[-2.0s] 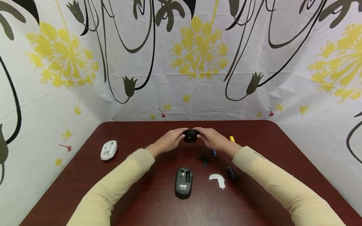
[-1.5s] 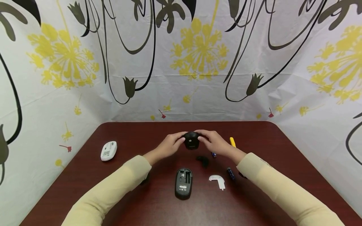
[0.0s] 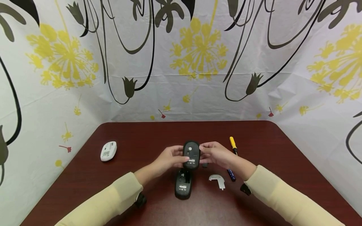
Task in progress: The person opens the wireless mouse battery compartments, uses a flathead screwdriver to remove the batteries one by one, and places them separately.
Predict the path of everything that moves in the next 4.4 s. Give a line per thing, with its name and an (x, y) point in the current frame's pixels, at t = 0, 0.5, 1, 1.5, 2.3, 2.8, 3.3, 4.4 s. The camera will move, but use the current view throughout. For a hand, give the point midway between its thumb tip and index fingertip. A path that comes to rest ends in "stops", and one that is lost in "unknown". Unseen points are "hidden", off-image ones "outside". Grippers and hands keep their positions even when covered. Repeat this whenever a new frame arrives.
black wireless mouse: (191, 155) (190, 159) (189, 161) (190, 161) (189, 163) stops
black battery cover: (193, 145) (193, 149) (192, 150) (192, 150) (192, 153) (191, 153) (192, 151) (197, 138)
left hand: (192, 154) (191, 158) (190, 159) (190, 160) (190, 162) stops
right hand: (200, 149) (199, 153) (198, 151) (194, 151) (193, 155) (192, 156) (192, 152) (200, 136)

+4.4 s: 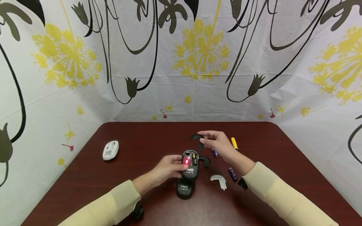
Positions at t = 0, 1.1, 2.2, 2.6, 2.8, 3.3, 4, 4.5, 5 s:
black battery cover: (199, 138) (199, 134) (196, 144) stops
right hand: (202, 136) (205, 135) (201, 144) (201, 145) (201, 145) (202, 146) (203, 140) (211, 132) (228, 131)

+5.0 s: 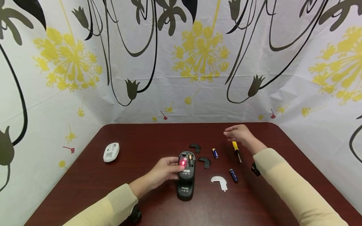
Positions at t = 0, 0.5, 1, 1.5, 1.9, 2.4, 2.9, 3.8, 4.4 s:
yellow-handled screwdriver: (236, 150) (236, 150) (237, 150) (238, 150) (237, 150) (238, 150) (237, 146) (226, 142) (214, 142)
right hand: (228, 132) (239, 135) (239, 140) (237, 142) (236, 143) (238, 140) (238, 135) (228, 128) (217, 125)

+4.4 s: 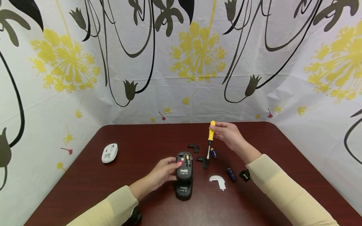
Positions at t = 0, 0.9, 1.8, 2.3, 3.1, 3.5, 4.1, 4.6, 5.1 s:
black wireless mouse: (184, 166) (185, 168) (186, 168) (187, 169) (187, 171) (188, 172) (189, 173) stops
yellow-handled screwdriver: (210, 140) (196, 141) (191, 148) (190, 151) (194, 146) (197, 144) (198, 145) (198, 147) (198, 149)
black and gold battery: (187, 160) (189, 161) (190, 161) (191, 163) (192, 165) (192, 166) (193, 167) stops
left hand: (185, 163) (187, 164) (187, 164) (188, 166) (189, 168) (189, 170) stops
right hand: (215, 125) (203, 127) (195, 142) (191, 145) (197, 133) (201, 130) (202, 133) (202, 136) (202, 139)

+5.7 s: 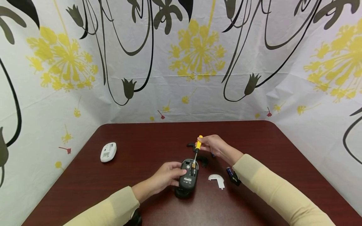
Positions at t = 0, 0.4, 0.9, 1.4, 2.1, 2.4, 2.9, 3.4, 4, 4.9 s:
right hand: (201, 139) (202, 141) (202, 141) (205, 130) (198, 136) (199, 132) (203, 129) (204, 134) (204, 138) (203, 142)

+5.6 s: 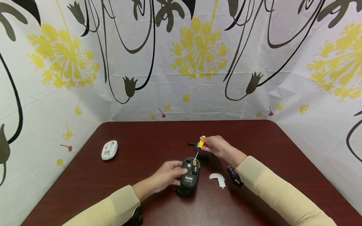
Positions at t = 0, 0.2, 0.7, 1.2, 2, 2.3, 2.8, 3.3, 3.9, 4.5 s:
yellow-handled screwdriver: (200, 148) (201, 142) (214, 130) (227, 132) (234, 142) (234, 145) (235, 147) stops
right hand: (204, 138) (206, 133) (220, 118) (231, 120) (236, 133) (235, 136) (236, 139) (237, 141) (238, 140) (235, 133)

